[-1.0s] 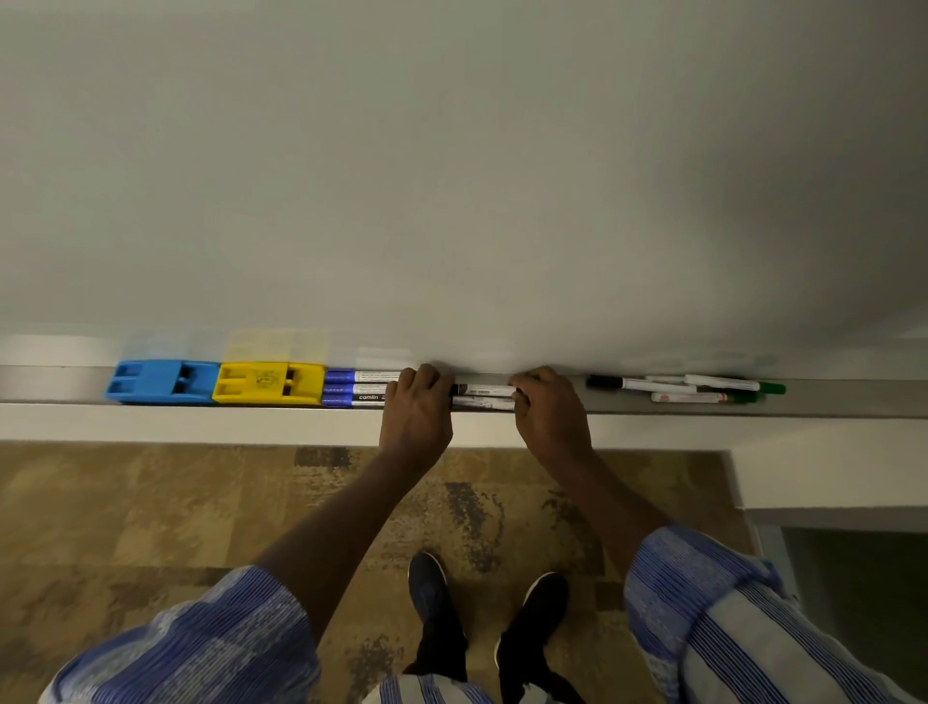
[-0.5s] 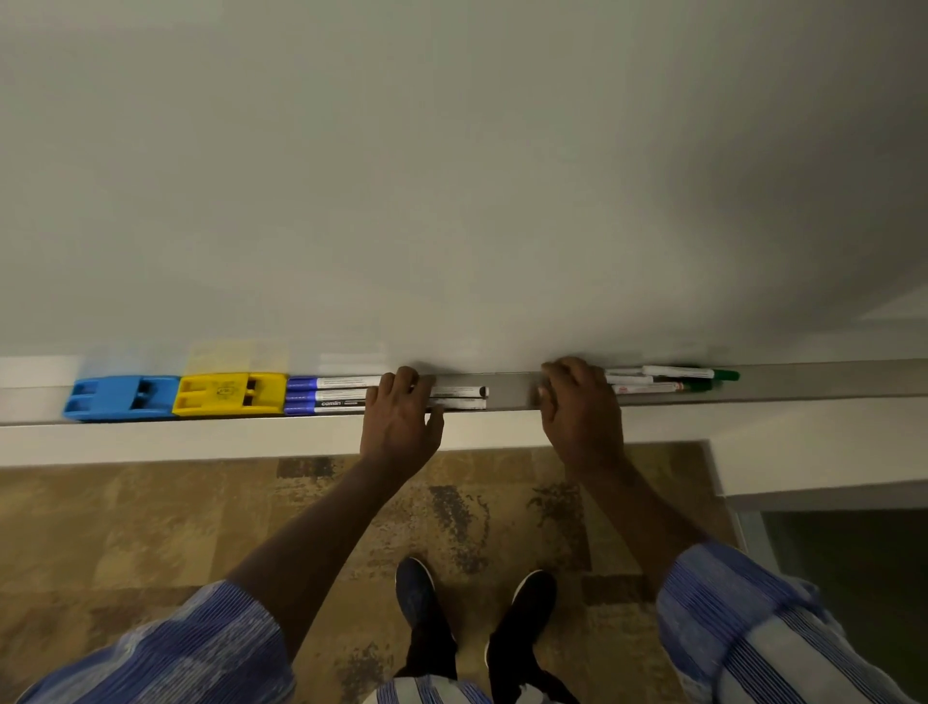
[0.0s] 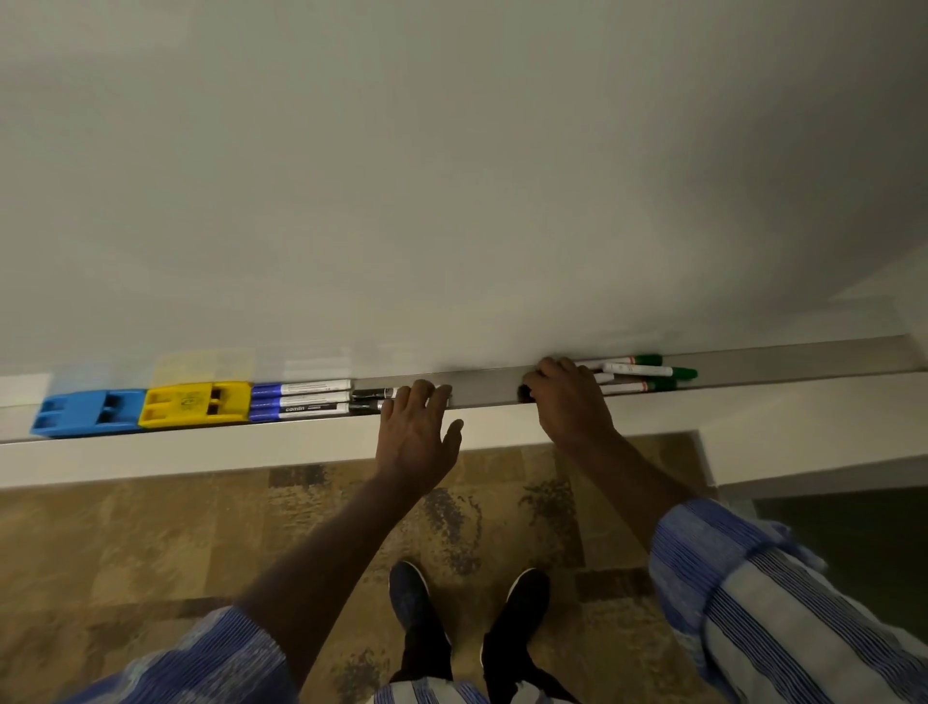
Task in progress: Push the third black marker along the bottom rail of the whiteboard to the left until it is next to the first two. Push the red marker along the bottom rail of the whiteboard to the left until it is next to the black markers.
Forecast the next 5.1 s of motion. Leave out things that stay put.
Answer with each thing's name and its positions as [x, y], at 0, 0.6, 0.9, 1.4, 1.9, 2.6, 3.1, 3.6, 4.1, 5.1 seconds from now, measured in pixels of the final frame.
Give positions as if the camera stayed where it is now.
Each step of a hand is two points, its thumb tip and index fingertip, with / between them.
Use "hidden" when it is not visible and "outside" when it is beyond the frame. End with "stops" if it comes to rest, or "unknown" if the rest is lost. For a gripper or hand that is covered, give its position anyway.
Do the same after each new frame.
white marker with black cap: [568, 385] [498, 377] [437, 369] [405, 375] [404, 379] stops
green-capped marker with orange band: [629, 388] [629, 388] [629, 388] [629, 388] [629, 388] [629, 388] [629, 388] [629, 388] [620, 388] [502, 395]
left hand: [456, 427]/[442, 395] [471, 373]/[475, 368] [395, 371]/[403, 361] [362, 382]/[370, 366] [371, 396]/[367, 386] [392, 401]/[376, 390] [499, 414]/[485, 376] [547, 454]/[534, 387] [555, 447]/[537, 385] [472, 399]/[472, 397]
right hand: [549, 397]/[536, 391] [483, 379]/[477, 364] [487, 371]/[478, 358] [456, 372]/[447, 368] [459, 376]/[450, 370] [461, 377]/[455, 372] [562, 384]/[569, 367] [607, 415]/[606, 389] [602, 393]/[598, 380] [547, 394]/[546, 383]

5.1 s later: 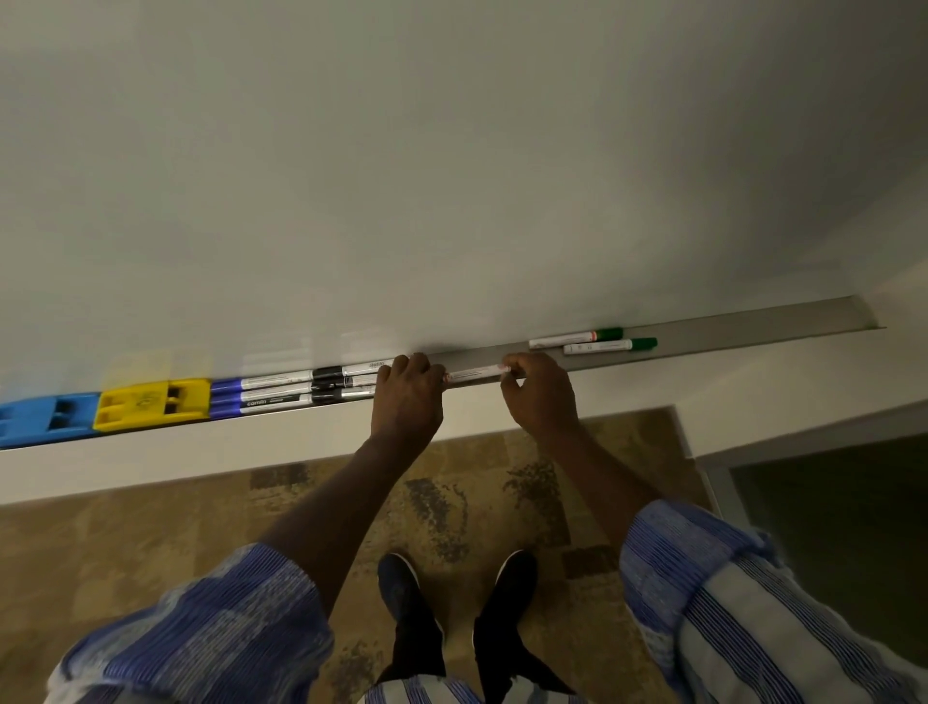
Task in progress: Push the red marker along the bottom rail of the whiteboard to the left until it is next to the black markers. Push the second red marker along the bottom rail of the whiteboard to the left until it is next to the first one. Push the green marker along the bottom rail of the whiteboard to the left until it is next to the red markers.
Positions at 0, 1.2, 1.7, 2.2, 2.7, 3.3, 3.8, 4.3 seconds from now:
white marker with green cap: [609, 345] [579, 363] [516, 337] [476, 355] [477, 363] stops
green-capped marker with orange band: [576, 338] [576, 338] [576, 338] [576, 338] [577, 339] [592, 348] [540, 331] [489, 349]
left hand: [435, 383]/[435, 381] [471, 395]/[458, 367] [478, 365]/[480, 350] [433, 376]/[440, 366] [433, 379]/[446, 369] [438, 381]/[447, 367] [492, 373]/[480, 335] [445, 366]/[449, 350]
right hand: [509, 373]/[507, 362] [571, 374]/[571, 358] [519, 332]/[527, 323] [520, 357]/[524, 339] [539, 354]/[538, 338] [573, 361]/[564, 349] [559, 313]/[564, 304] [524, 342]/[527, 337]

